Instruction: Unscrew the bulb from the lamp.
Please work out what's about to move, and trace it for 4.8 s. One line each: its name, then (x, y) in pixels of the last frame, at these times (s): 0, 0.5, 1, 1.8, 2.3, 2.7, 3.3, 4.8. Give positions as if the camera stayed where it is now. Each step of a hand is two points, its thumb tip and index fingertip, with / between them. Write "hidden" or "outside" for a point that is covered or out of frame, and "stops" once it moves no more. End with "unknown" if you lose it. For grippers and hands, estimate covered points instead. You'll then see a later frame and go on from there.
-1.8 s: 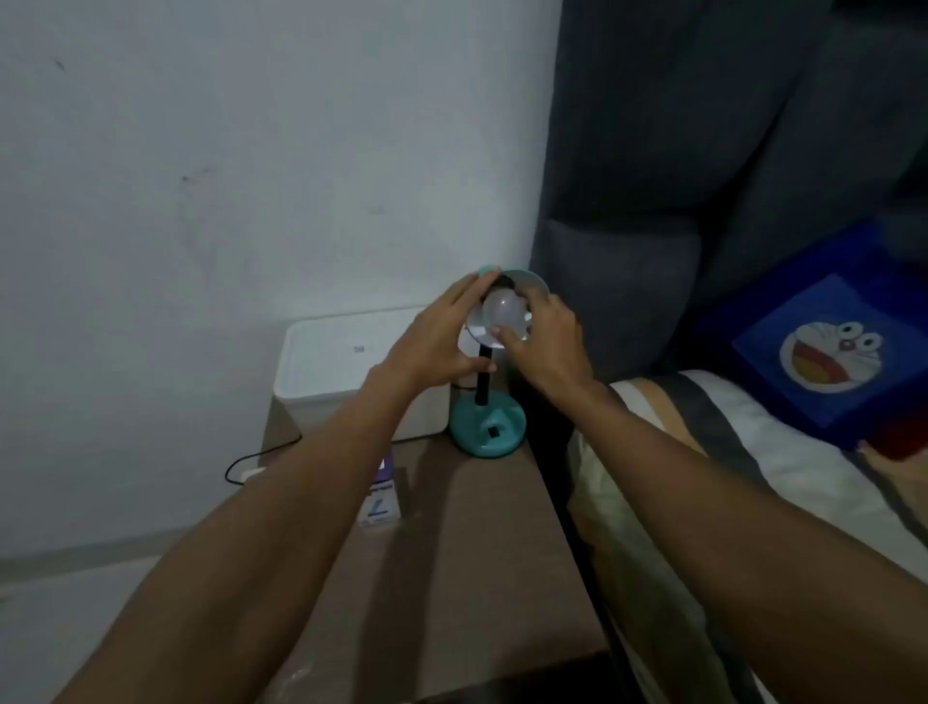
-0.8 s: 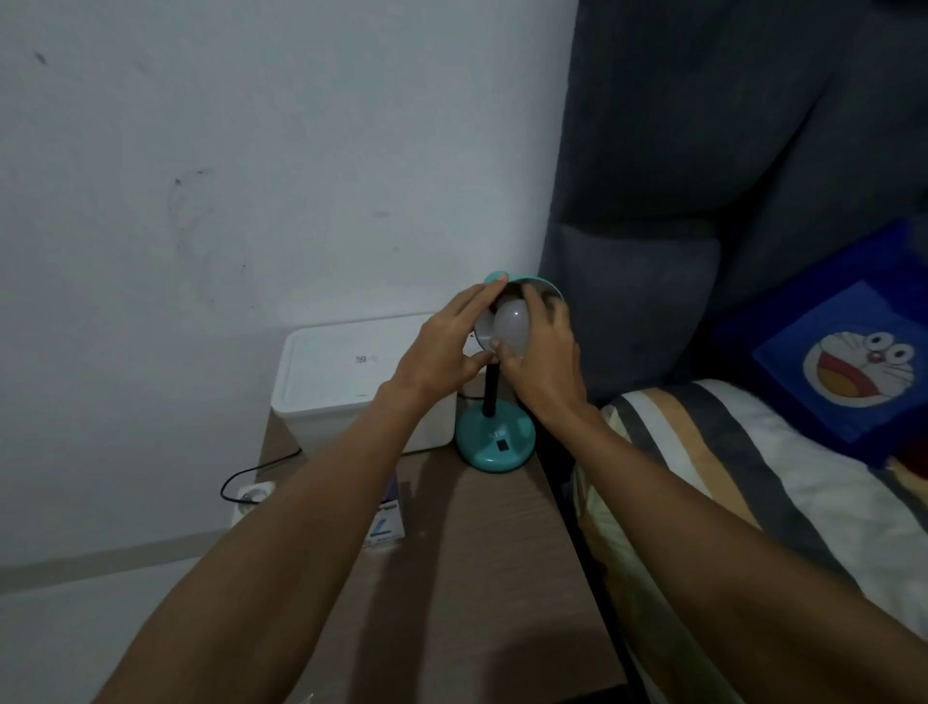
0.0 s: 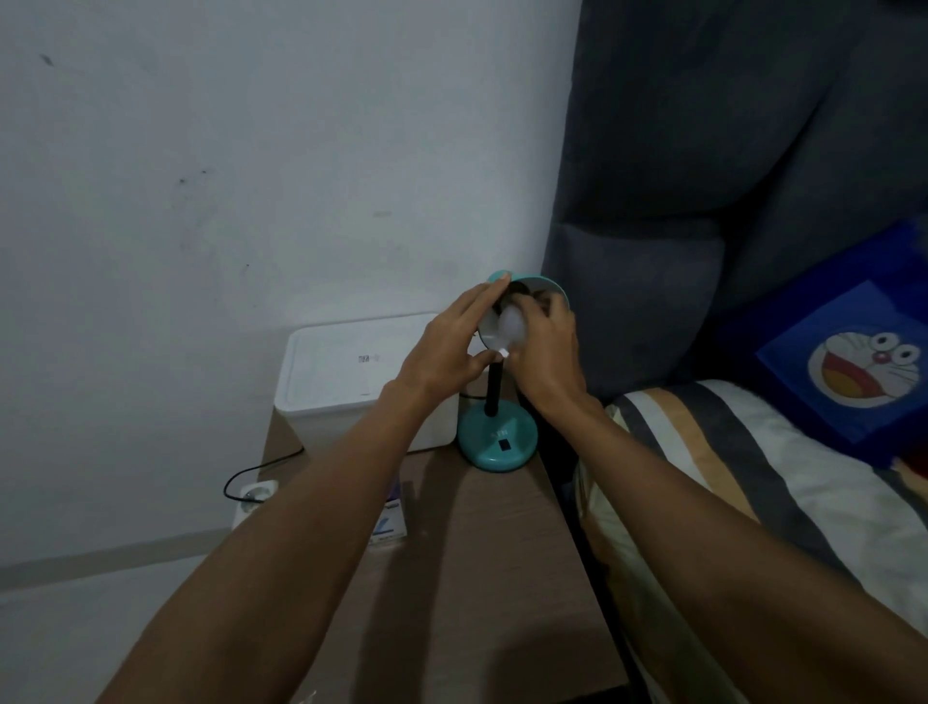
small white light bulb: (513, 321) (517, 321) (516, 319) (519, 320) (519, 318) (518, 320) (524, 314) (476, 433)
left hand: (499, 357)/(501, 278) (499, 353)/(501, 278) (500, 356)/(499, 278) (498, 355)/(502, 278) (501, 353)/(499, 278) (498, 352)/(499, 279) (500, 356)/(498, 280) (401, 504)/(354, 435)
right hand: (504, 342)/(515, 294) (503, 331)/(530, 301) (511, 341)/(519, 286) (504, 330)/(535, 301) (504, 338)/(528, 291) (500, 330)/(531, 292) (510, 330)/(519, 292) (473, 459)/(481, 416)

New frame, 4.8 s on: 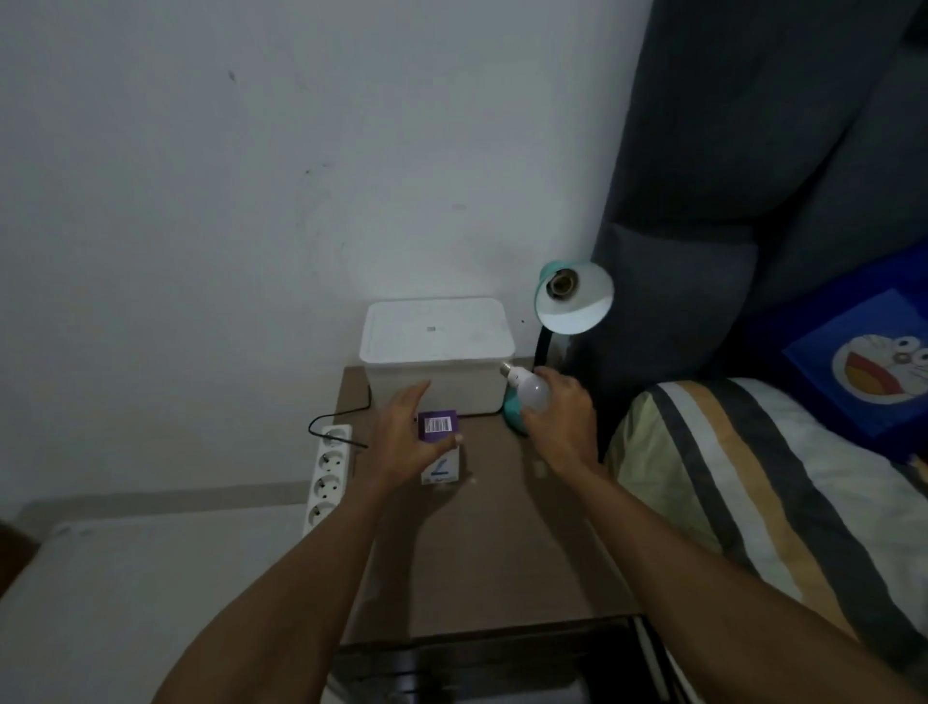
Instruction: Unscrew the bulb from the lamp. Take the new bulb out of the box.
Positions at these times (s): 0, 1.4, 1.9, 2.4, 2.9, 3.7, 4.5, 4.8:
small white light bulb: (529, 388) hidden hidden hidden hidden hidden (493, 448) (493, 448)
left hand: (463, 441)/(426, 385) (454, 458)/(420, 403) (454, 457)/(419, 401) (451, 459)/(420, 404) (452, 461)/(418, 408) (451, 455)/(420, 407) (452, 465)/(419, 407) (453, 465)/(421, 409)
right hand: (526, 408)/(534, 374) (448, 434)/(439, 418) (445, 436)/(437, 424) (447, 424)/(443, 413) (452, 374)/(459, 377) (438, 437)/(436, 430) (444, 431)/(447, 418) (433, 428)/(444, 417)

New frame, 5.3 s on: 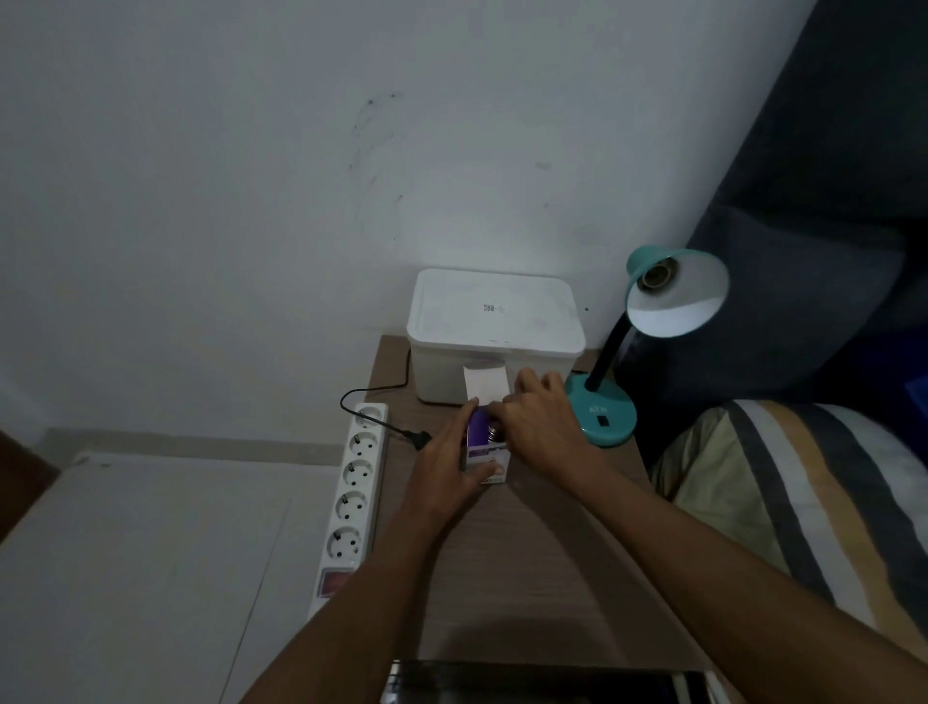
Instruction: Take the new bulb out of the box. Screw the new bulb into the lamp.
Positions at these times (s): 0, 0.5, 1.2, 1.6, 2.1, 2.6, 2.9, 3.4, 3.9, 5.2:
larger white light bulb: (494, 440) (495, 436) (544, 388) (538, 459) (536, 457) (532, 462) (530, 472) (548, 451) (621, 407) (674, 301)
purple and white bulb carton: (487, 443) (489, 443) (491, 442) (491, 441) (491, 441) (493, 441) (492, 441) (492, 408) (532, 408) (532, 408)
left hand: (500, 466)/(470, 399) (502, 467)/(469, 398) (501, 467)/(467, 395) (504, 465)/(467, 392) (510, 463)/(465, 394) (503, 466)/(475, 397) (497, 462)/(478, 405) (490, 431)/(478, 373) (539, 431)/(499, 352) (651, 331)/(667, 249)
right hand: (492, 424)/(491, 407) (491, 428)/(488, 412) (559, 345)/(545, 335) (502, 420)/(510, 407) (522, 390)/(509, 407) (493, 422)/(506, 412) (497, 427)/(521, 421) (542, 407)/(542, 396) (614, 393)/(617, 383) (672, 313)/(695, 274)

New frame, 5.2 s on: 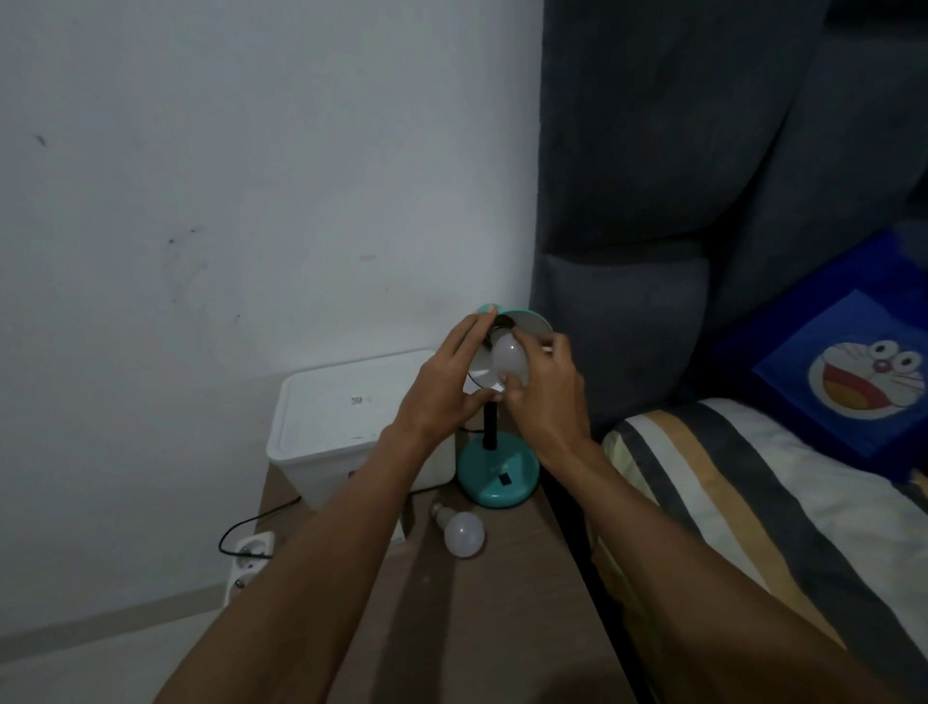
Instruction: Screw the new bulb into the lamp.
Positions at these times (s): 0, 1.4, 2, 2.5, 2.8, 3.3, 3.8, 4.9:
right hand: (506, 371)/(517, 329) (502, 344)/(533, 334) (506, 340)/(528, 332) (506, 339)/(528, 329) (493, 357)/(521, 332) (502, 352)/(528, 332) (495, 351)/(525, 330) (496, 349)/(509, 326)

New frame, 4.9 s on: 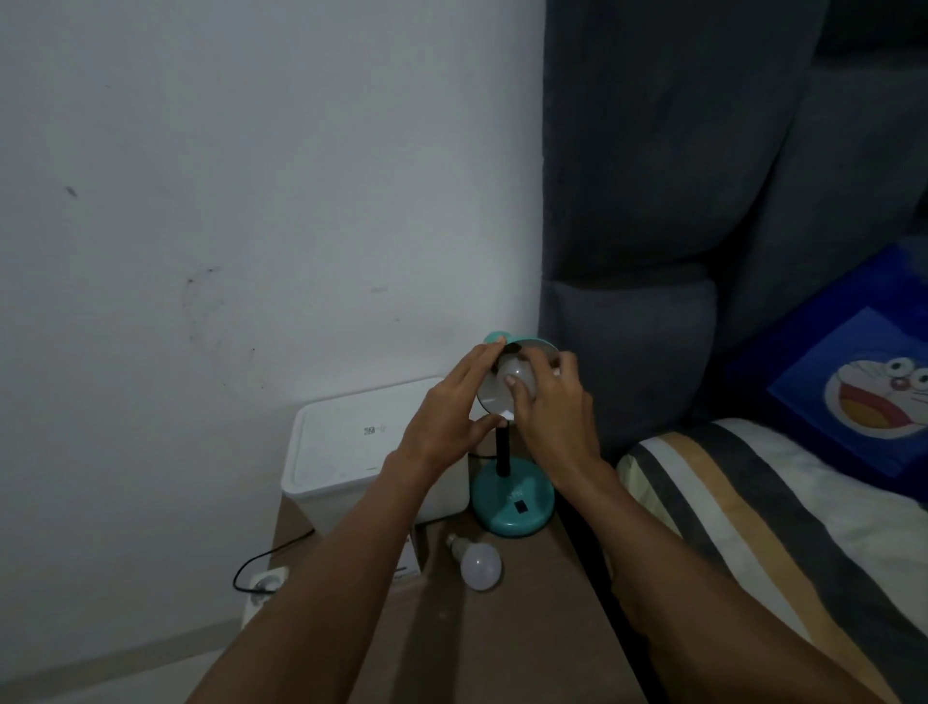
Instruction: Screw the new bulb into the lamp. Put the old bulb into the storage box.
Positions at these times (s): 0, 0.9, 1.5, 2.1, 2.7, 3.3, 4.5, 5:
white storage box lid: (374, 430) (374, 430) (374, 430) (374, 430) (371, 430) (359, 421) outside outside
left hand: (507, 418)/(496, 341) (503, 416)/(497, 339) (501, 420)/(496, 344) (462, 422)/(421, 348) (352, 481)/(307, 449) (338, 476)/(291, 423) outside outside/(285, 679)
right hand: (508, 378)/(520, 354) (494, 383)/(527, 350) (501, 389)/(528, 361) (461, 371)/(470, 349) (383, 471)/(441, 411) (372, 475)/(427, 405) outside/(541, 701) outside/(511, 645)

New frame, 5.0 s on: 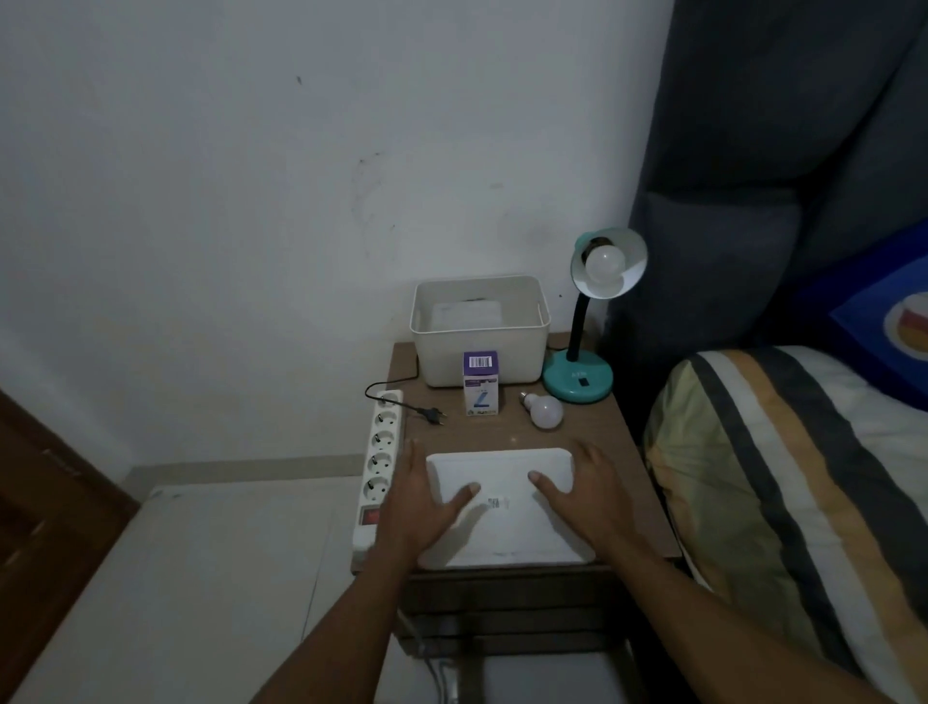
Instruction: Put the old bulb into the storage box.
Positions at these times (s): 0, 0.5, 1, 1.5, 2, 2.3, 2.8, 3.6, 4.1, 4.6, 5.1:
small white light bulb: (542, 409) (540, 402) (544, 387) (489, 293) (465, 326) (467, 327) (467, 327) hidden hidden hidden hidden
white storage box lid: (500, 505) (500, 505) (500, 505) (500, 505) (500, 505) (500, 505) (500, 505) (504, 499) (483, 377) (476, 296) (477, 301)
left hand: (480, 478)/(414, 433) (460, 335)/(401, 304) (472, 319)/(419, 305) (472, 320)/(419, 306) (470, 323)/(422, 305) (469, 323)/(419, 305) (469, 407)/(439, 393) (493, 530)/(431, 483) (472, 406)/(418, 384) (465, 308)/(421, 299) (461, 312)/(422, 302)
right hand: (531, 472)/(569, 446) (524, 405)/(549, 382) (534, 389)/(548, 371) (489, 297)/(498, 278) (475, 322)/(478, 311) (479, 311)/(488, 296) (533, 388)/(537, 376) (555, 505)/(574, 469) (537, 386)/(560, 352) (519, 307)/(539, 283) (515, 306)/(535, 290)

